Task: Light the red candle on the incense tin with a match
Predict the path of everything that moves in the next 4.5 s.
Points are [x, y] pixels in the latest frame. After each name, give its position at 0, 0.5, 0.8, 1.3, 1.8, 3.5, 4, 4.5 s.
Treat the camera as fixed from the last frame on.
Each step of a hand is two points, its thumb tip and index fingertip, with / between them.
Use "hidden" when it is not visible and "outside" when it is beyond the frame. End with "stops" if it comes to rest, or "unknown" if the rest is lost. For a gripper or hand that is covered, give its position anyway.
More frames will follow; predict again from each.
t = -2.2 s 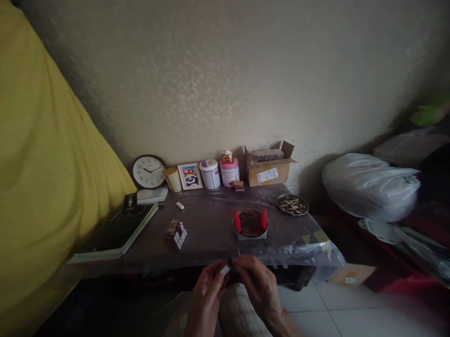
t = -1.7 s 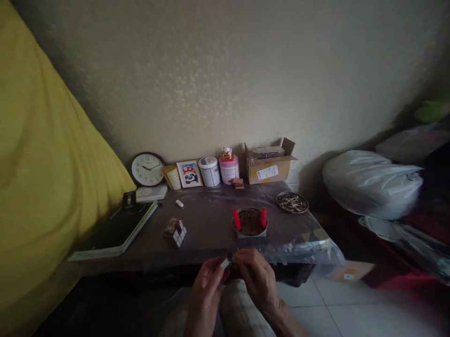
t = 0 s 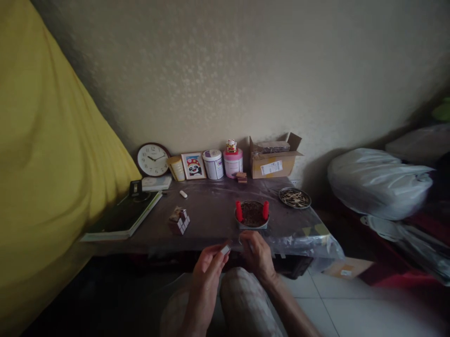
small matchbox: [225, 250] [222, 252] [226, 250] [221, 251] [222, 252] [211, 260] stops
wooden match: [239, 242] [245, 226] [233, 247] [245, 226] [232, 247] [248, 219] [246, 214] [244, 207]
left hand: [221, 251]/[224, 246] [217, 253]/[220, 247] [220, 254]/[224, 249] [216, 253]/[220, 248] [218, 254]/[220, 248] [206, 262]/[209, 257] unknown
right hand: [247, 241]/[241, 242] [252, 232]/[251, 234] [240, 247]/[238, 250] [250, 233]/[247, 234] [241, 247]/[238, 247] [254, 222]/[252, 224] [252, 216]/[250, 216] [249, 209]/[250, 211]

